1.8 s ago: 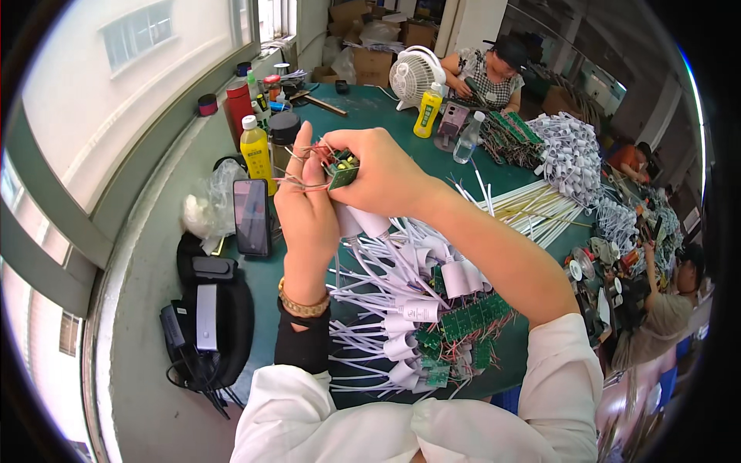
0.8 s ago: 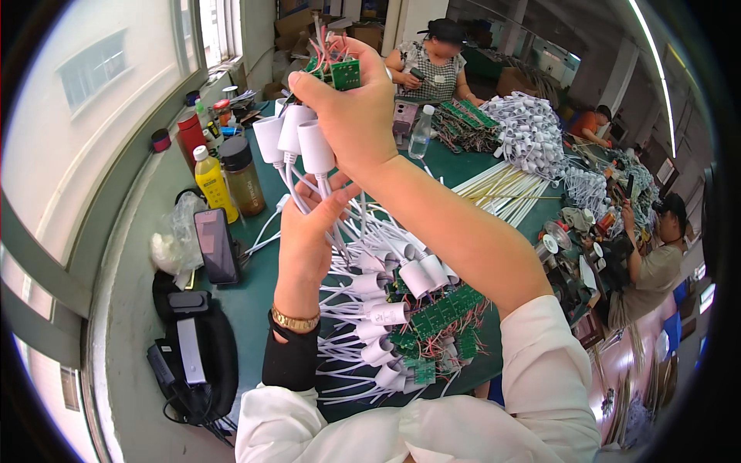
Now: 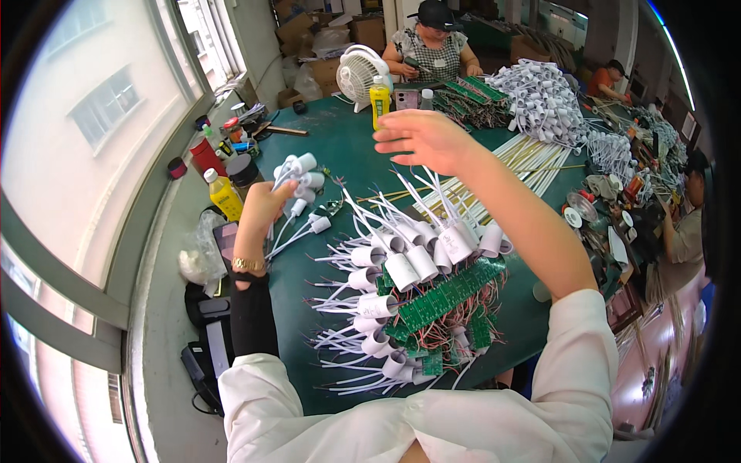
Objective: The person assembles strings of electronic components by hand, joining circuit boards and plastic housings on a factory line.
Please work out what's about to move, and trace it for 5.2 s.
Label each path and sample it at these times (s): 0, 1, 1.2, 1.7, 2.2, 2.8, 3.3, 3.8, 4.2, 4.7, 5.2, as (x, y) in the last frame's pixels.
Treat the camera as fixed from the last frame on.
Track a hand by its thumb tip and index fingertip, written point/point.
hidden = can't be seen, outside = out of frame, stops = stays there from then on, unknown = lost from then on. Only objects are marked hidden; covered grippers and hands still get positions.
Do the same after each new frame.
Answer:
bunch of small circuit boards with white sockets: (303, 176) (319, 206) (319, 206) (319, 206) hidden hidden hidden hidden hidden hidden hidden
green circuit board strip with white sockets: (446, 294) (446, 294) (446, 294) (466, 276) (441, 269) (471, 232) (545, 260) (439, 255) (427, 262) (421, 260) (413, 238)
small circuit board piece with white sockets: hidden hidden hidden hidden hidden hidden hidden hidden hidden (507, 221) (579, 230)
left hand: (293, 181)/(289, 200) (354, 311)/(348, 310) (381, 326)/(387, 313) (415, 335)/(460, 315) (510, 255)/(534, 243) (479, 192)/(500, 173) (469, 291)/(449, 225) (394, 264)/(413, 248) (376, 281)/(399, 246) (395, 272)/(393, 231) (387, 248)/(376, 207)
right hand: (390, 120)/(382, 124) (504, 264)/(506, 256) (509, 265)/(509, 243) (505, 262)/(515, 232) (526, 271)/(531, 222) (545, 272)/(536, 213) (632, 254)/(596, 229) (492, 216)/(466, 218) (492, 221)/(455, 220) (507, 192)/(478, 186) (609, 202)/(581, 169)

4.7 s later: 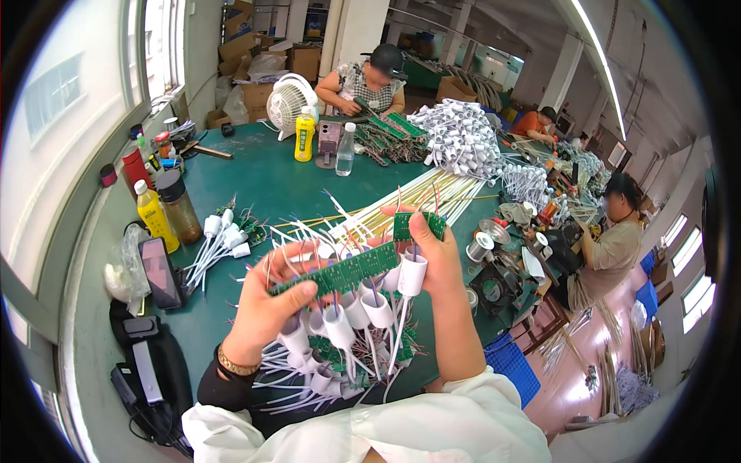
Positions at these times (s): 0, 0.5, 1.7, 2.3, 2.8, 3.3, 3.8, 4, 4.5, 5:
green circuit board strip with white sockets: (338, 275) (330, 258) (325, 273) (325, 273) (325, 273) (325, 273) (334, 273) (338, 283) (369, 304) (381, 303)
small circuit board piece with white sockets: (417, 237) (485, 243) (274, 329) (300, 268) (289, 228) (217, 224) (225, 219) hidden hidden hidden
left hand: (316, 285)/(312, 249) (305, 266)/(296, 227) (249, 295)/(259, 236) (236, 281)/(229, 212) (260, 253)/(260, 251) (218, 236)/(209, 218) (274, 284)/(269, 299) (285, 304)/(266, 309) (329, 305)/(320, 280) (351, 317)/(318, 246)
right hand: (417, 213)/(390, 210) (515, 219)/(487, 193) (262, 315)/(265, 307) (292, 240)/(276, 237) (357, 235)/(336, 211) (397, 272)/(396, 250) (359, 262)/(365, 246) (357, 267)/(363, 253) (389, 276)/(353, 271) (394, 294)/(377, 291)

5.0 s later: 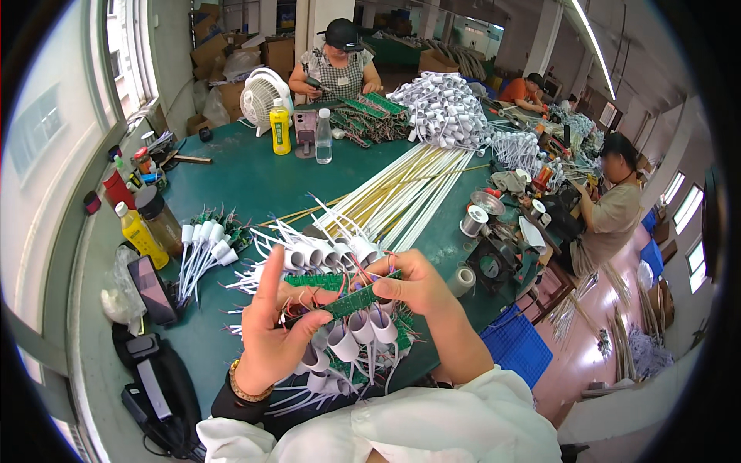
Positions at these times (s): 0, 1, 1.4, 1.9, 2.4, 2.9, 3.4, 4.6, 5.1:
green circuit board strip with white sockets: (350, 306) (366, 306) (338, 308) (315, 287) (319, 288) (319, 288) (319, 288) (331, 319) (353, 308)
small circuit board piece with white sockets: hidden hidden (379, 276) (369, 295) (264, 318) (252, 315) (138, 300) hidden hidden
left hand: (330, 318)/(284, 248) (344, 312)/(344, 292) (333, 313)/(331, 289) (305, 299)/(285, 248) (235, 297)/(250, 248) (223, 279)/(236, 254) (93, 252)/(102, 251) (327, 332)/(332, 298) (350, 313)/(356, 287)
right hand: (374, 289)/(358, 286) (394, 303)/(363, 277) (379, 269)/(357, 244) (375, 275)/(358, 267) (256, 307)/(243, 289) (236, 305)/(221, 276) (379, 267)/(380, 251) (360, 289)/(337, 275) (361, 304)/(356, 291)

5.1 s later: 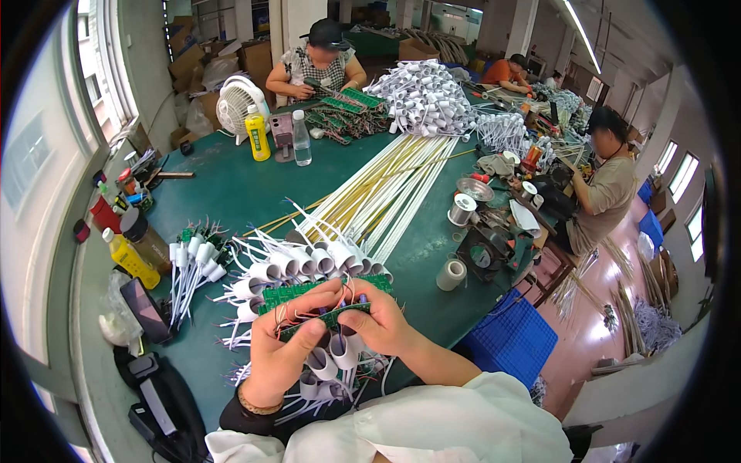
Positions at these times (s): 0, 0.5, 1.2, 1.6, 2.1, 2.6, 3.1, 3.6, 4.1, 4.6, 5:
green circuit board strip with white sockets: (328, 318) (318, 308) (314, 323) (317, 319) (310, 321) (299, 330) (388, 337) (274, 312) (189, 240) hidden hidden
green circuit board strip with white sockets: (318, 288) (318, 288) (318, 288) (318, 288) (318, 288) (318, 288) (318, 288) (318, 288) (318, 288) (318, 288) (355, 279)
left hand: (325, 323)/(331, 295) (305, 304)/(307, 276) (293, 314)/(295, 274) (296, 296)/(283, 299) (292, 293)/(277, 316) (275, 303)/(274, 273) (386, 399)/(356, 316) (211, 315)/(220, 320) (175, 264)/(169, 257) (201, 283)/(198, 264) (241, 301)/(250, 276)
right hand: (339, 312)/(334, 298) (313, 303)/(306, 291) (300, 327)/(297, 305) (316, 324)/(307, 302) (302, 308)/(307, 297) (284, 338)/(277, 298) (412, 319)/(423, 287) (393, 320)/(376, 302) (388, 336)/(379, 329) (405, 291)/(401, 272) (382, 288)/(378, 269)

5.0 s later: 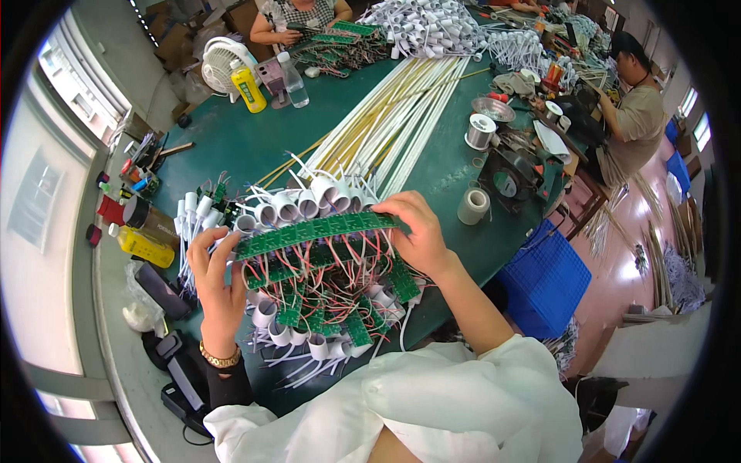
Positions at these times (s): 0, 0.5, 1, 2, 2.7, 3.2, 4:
green circuit board strip with white sockets: (318, 231) (307, 215) (156, 272) (291, 263) (247, 268) (257, 259) hidden
small circuit board piece with white sockets: hidden hidden hidden hidden (331, 222) (371, 207) (206, 318)
left hand: (234, 266)/(236, 238) (247, 241)/(244, 218) (133, 143)/(160, 101) (189, 271)/(250, 253) (212, 274)/(230, 252) (214, 272)/(178, 237) (162, 305)/(185, 265)
right hand: (389, 230)/(380, 209) (362, 210)/(368, 190) (249, 377)/(118, 277) (371, 199)/(325, 214) (334, 197)/(312, 170) (371, 208)/(349, 185) (201, 323)/(192, 291)

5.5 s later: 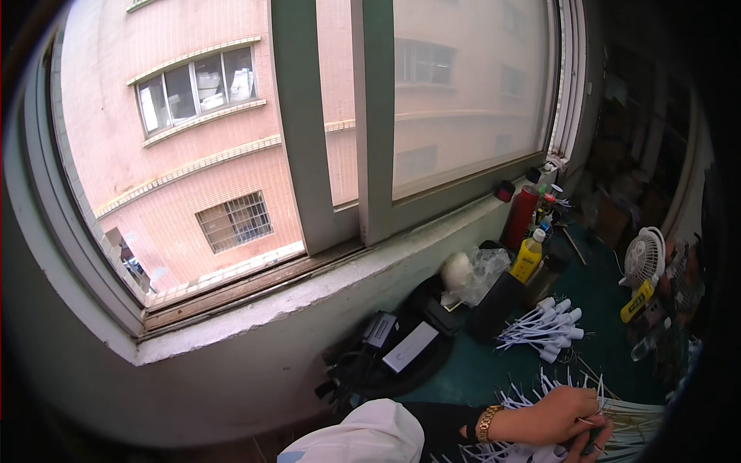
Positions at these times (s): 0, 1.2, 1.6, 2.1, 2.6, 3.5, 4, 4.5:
green circuit board strip with white sockets: hidden (579, 428) (579, 428) (579, 428) (579, 428) (580, 429) (584, 445) (582, 436)
small circuit board piece with white sockets: (588, 440) (581, 440) hidden (618, 379) (561, 305) (600, 330) hidden hidden
left hand: (594, 421)/(581, 420) (548, 434)/(575, 370) outside/(598, 420) (562, 363)/(549, 368) (536, 304)/(525, 300) (567, 412)/(546, 413) (570, 454)/(584, 435) (577, 436)/(587, 418)
right hand: (587, 431)/(603, 412) (520, 453)/(551, 436) unknown

